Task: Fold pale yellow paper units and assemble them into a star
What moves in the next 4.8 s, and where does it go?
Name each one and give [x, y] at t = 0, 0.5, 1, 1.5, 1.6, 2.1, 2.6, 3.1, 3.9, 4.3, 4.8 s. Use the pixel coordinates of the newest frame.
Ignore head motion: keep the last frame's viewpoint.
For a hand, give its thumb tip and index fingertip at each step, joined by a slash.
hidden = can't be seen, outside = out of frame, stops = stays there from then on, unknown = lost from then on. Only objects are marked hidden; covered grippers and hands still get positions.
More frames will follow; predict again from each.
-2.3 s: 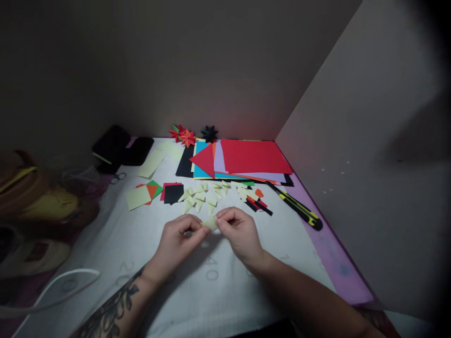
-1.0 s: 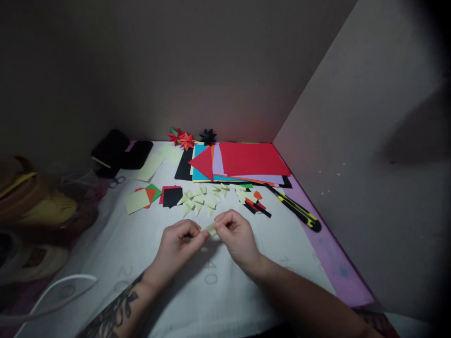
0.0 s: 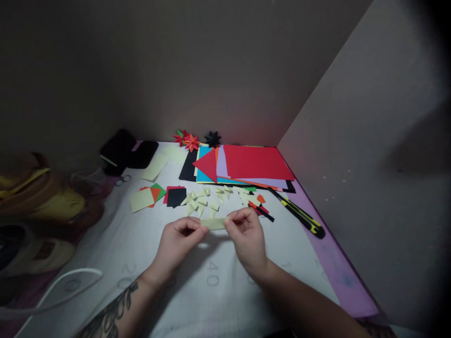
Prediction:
pale yellow paper square: [213, 223] [213, 225] [212, 226] [214, 229] [214, 222] [212, 220] [210, 217] [206, 235] [205, 230] [208, 235] [200, 220]
left hand: [207, 228]/[203, 234] [207, 227]/[200, 235] [206, 226]/[193, 236] [213, 238]/[212, 226] [212, 234]/[209, 223] [211, 231]/[205, 225] [210, 227]/[201, 221] [213, 232]/[209, 233] [199, 220]/[197, 226] [207, 229]/[206, 237] [189, 212]/[186, 218]
right hand: [226, 220]/[236, 220] [226, 222]/[237, 224] [226, 223]/[237, 224] [224, 220]/[234, 216] [219, 224]/[230, 210] [214, 225]/[225, 215] [221, 215]/[225, 211] [211, 233]/[214, 238] [214, 229]/[213, 228] [213, 233]/[211, 238] [224, 219]/[225, 225]

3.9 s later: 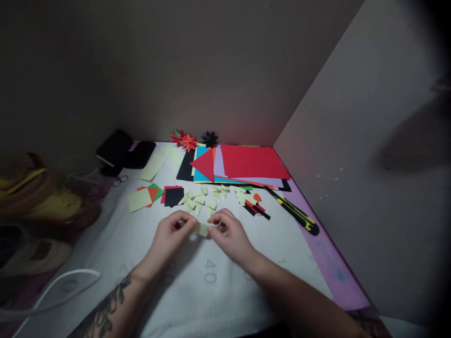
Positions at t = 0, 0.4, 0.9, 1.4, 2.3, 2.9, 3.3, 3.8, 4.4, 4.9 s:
pale yellow paper square: [202, 229] [206, 234] [197, 219] [205, 226] [203, 227] stops
left hand: [197, 219]/[194, 225] [204, 228]/[203, 235] [187, 211]/[184, 217] [196, 217]/[193, 226] [198, 231]/[195, 223] [196, 250]/[204, 244] [195, 252]/[204, 246] [194, 251]/[206, 242] stops
right hand: [212, 228]/[210, 226] [210, 232]/[208, 236] [221, 218]/[222, 224] [217, 228]/[209, 219] [211, 242]/[204, 243] [215, 234]/[209, 238] [210, 230]/[209, 234] stops

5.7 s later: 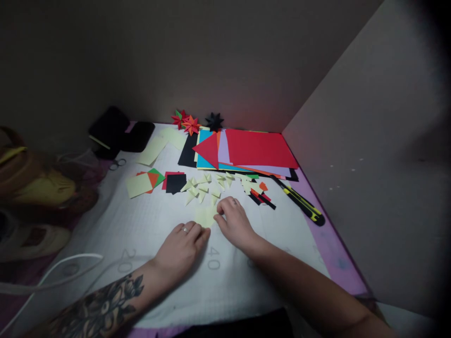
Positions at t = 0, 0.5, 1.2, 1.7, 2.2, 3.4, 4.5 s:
left hand: [199, 239]/[208, 232] [193, 223]/[201, 221] [202, 222]/[199, 225] [203, 220]/[199, 222] [203, 218]/[198, 223] [201, 217]/[199, 222] [194, 218]/[194, 218]
right hand: [220, 214]/[218, 214] [221, 227]/[206, 228] [219, 235]/[206, 233] [219, 235]/[206, 233] [218, 234]/[204, 233] [220, 237]/[204, 233] [220, 242]/[210, 235]

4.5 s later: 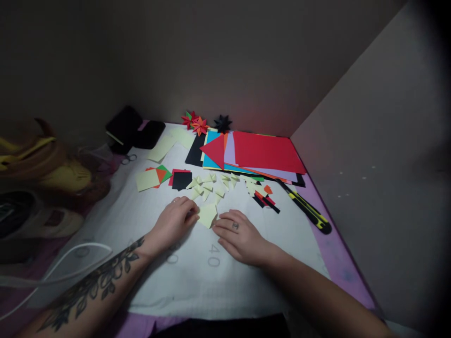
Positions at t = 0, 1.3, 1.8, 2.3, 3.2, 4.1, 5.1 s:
pale yellow paper square: [207, 215] [206, 218] [216, 231] [213, 216] [216, 220] [219, 226] [217, 227]
left hand: [196, 215]/[196, 214] [200, 225]/[204, 220] [205, 228]/[204, 232] [202, 223]/[208, 217] [205, 223]/[203, 228] [206, 230]/[203, 235] [206, 228]/[208, 234]
right hand: [220, 239]/[211, 231] [216, 232]/[208, 230] [215, 227]/[214, 218] [224, 220]/[215, 221] [219, 223]/[230, 226] [217, 228]/[216, 223] [222, 219]/[224, 226]

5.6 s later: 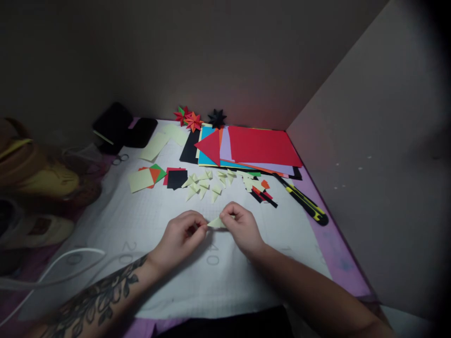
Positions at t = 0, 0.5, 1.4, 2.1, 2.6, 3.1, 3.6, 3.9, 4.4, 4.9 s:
pale yellow paper square: [216, 223] [216, 222] [210, 211] [213, 220] [209, 222] [212, 219] [215, 218] [214, 224] [208, 212] [208, 215]
left hand: [205, 226]/[206, 231] [201, 225]/[202, 233] [199, 215]/[197, 222] [203, 224]/[204, 222] [204, 221]/[204, 218] [204, 219]/[201, 216] [201, 222]/[200, 214] [205, 225]/[202, 230] [199, 220]/[201, 220] [204, 235]/[213, 230]
right hand: [221, 214]/[224, 221] [222, 212]/[225, 219] [222, 212]/[231, 204] [219, 222]/[219, 222] [217, 226]/[208, 224] [212, 222]/[208, 224] [220, 218]/[211, 219] [217, 223]/[214, 215] [217, 219]/[208, 219] [220, 218]/[214, 222]

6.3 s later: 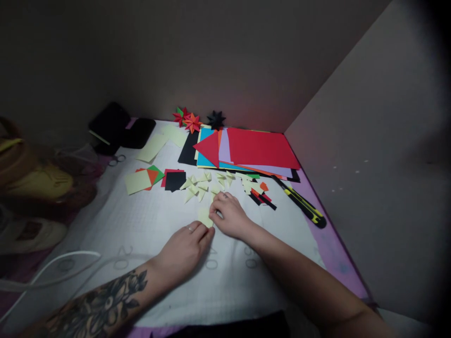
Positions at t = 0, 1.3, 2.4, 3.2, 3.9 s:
left hand: [204, 241]/[213, 231] [203, 245]/[213, 235] [192, 241]/[202, 233] [191, 223]/[203, 205] [197, 226]/[201, 228]
right hand: [213, 213]/[212, 216] [211, 207]/[214, 203] [222, 227]/[209, 226] [222, 227]/[208, 228] [217, 231]/[205, 232]

